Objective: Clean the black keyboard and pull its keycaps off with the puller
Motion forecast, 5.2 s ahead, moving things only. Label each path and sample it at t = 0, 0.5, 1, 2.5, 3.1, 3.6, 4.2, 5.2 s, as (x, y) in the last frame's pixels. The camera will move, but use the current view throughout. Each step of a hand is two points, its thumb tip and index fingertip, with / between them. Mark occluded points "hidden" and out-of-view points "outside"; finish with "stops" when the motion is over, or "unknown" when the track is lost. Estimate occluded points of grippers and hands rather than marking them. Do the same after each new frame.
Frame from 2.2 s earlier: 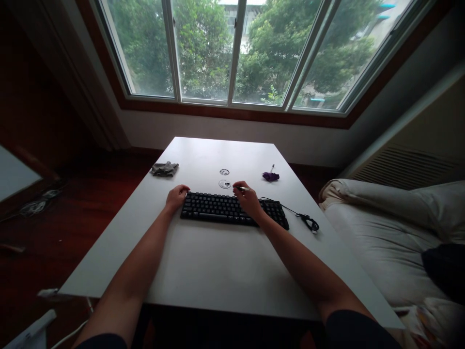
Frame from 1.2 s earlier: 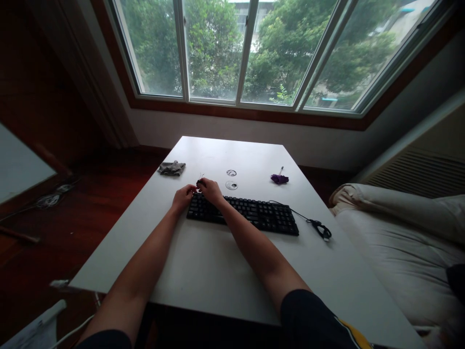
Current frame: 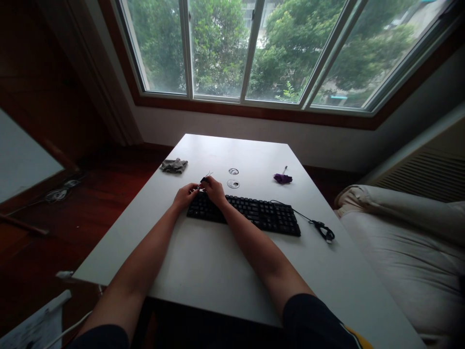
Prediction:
black wire keycap puller: (204, 181) (205, 182) (207, 182) (210, 180) (211, 179) (224, 180) (280, 202) (266, 207)
black keycap: (199, 190) (198, 192) (198, 190) (200, 188) (202, 187) (191, 187) (195, 177) (199, 168)
left hand: (199, 191)/(200, 188) (200, 192)/(200, 189) (200, 192)/(201, 185) (200, 191)/(205, 188) (201, 191)/(205, 187) (193, 186)/(192, 183) (198, 177)/(195, 177) (200, 171)/(199, 169)
right hand: (203, 183)/(202, 182) (203, 185)/(202, 184) (206, 184)/(205, 184) (207, 181)/(208, 182) (209, 179)/(210, 181) (222, 180)/(222, 181) (277, 202)/(275, 201) (262, 212)/(259, 208)

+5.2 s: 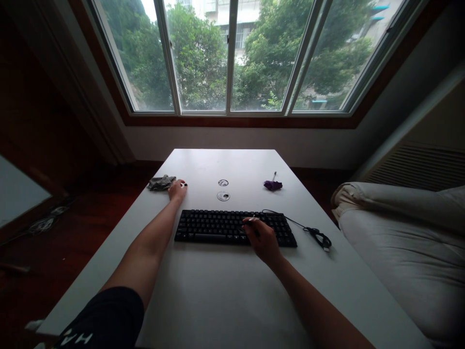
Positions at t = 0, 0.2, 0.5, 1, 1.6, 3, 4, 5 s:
black wire keycap puller: (251, 221) (249, 221) (248, 221) (247, 222) (247, 222) (224, 239) (200, 196) (195, 196)
left hand: (186, 187)/(185, 185) (185, 187)/(187, 185) (187, 187)/(187, 185) (186, 186)/(188, 186) (185, 188)/(187, 185) (182, 210)/(187, 207) stops
right hand: (247, 227)/(244, 223) (246, 226)/(244, 224) (245, 227)/(243, 224) (245, 227)/(243, 224) (245, 227)/(243, 223) (221, 244)/(218, 241) (200, 199)/(199, 197) (195, 200)/(194, 200)

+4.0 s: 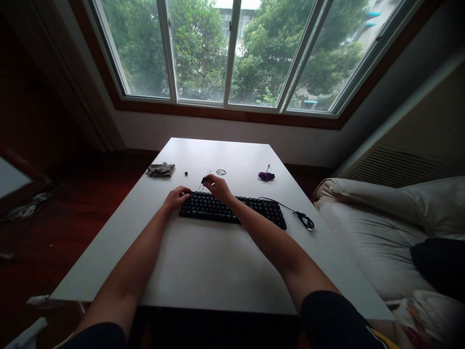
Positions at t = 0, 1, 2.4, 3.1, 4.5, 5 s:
black keycap: hidden (197, 194) (194, 192) (191, 193) (194, 192) (187, 188)

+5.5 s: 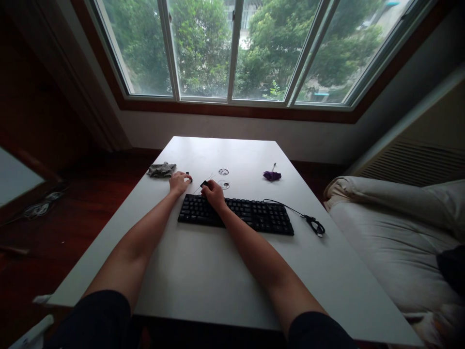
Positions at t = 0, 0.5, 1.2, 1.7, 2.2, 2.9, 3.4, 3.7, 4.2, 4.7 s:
left hand: (191, 180)/(192, 179) (194, 173)/(196, 173) (189, 174)/(191, 171) (191, 173)/(193, 168) (193, 172)/(196, 171) (192, 172)/(194, 168) (193, 172)/(195, 168) (191, 172)/(192, 169) stops

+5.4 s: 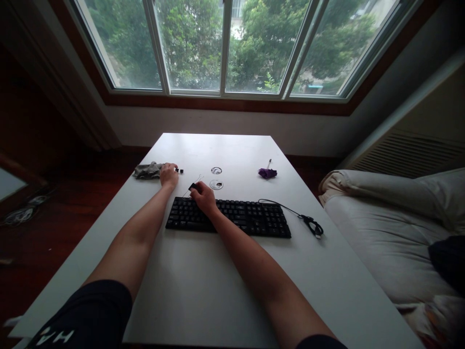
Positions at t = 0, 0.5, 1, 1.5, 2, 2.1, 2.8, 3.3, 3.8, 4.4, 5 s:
left hand: (175, 172)/(179, 168) (176, 172)/(179, 169) (176, 172)/(179, 169) (176, 171)/(179, 165) (179, 172)/(183, 170) (179, 172)/(183, 170) (180, 173)/(184, 169) (179, 173)/(183, 168) (178, 173)/(183, 170) (179, 180)/(183, 179) (183, 198)/(188, 196)

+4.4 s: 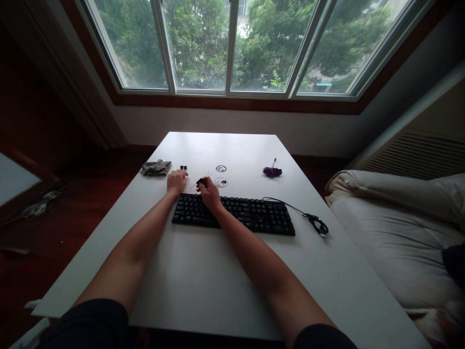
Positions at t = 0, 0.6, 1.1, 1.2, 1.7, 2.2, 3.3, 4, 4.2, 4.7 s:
black wire keycap puller: (201, 182) (196, 184) (194, 184) (196, 183) (192, 189) (194, 187) (197, 183) (201, 181) stops
left hand: (185, 177)/(189, 176) (189, 195)/(194, 192) (187, 196)/(194, 192) (187, 196)/(193, 192) (189, 196)/(193, 195) (192, 197)/(195, 193) (193, 196)/(196, 194) stops
right hand: (200, 184)/(200, 183) (196, 186)/(194, 185) (196, 185)/(196, 187) (196, 186)/(195, 187) (192, 192)/(192, 193) (194, 190)/(193, 190) (197, 186)/(197, 185) (200, 183)/(201, 184) stops

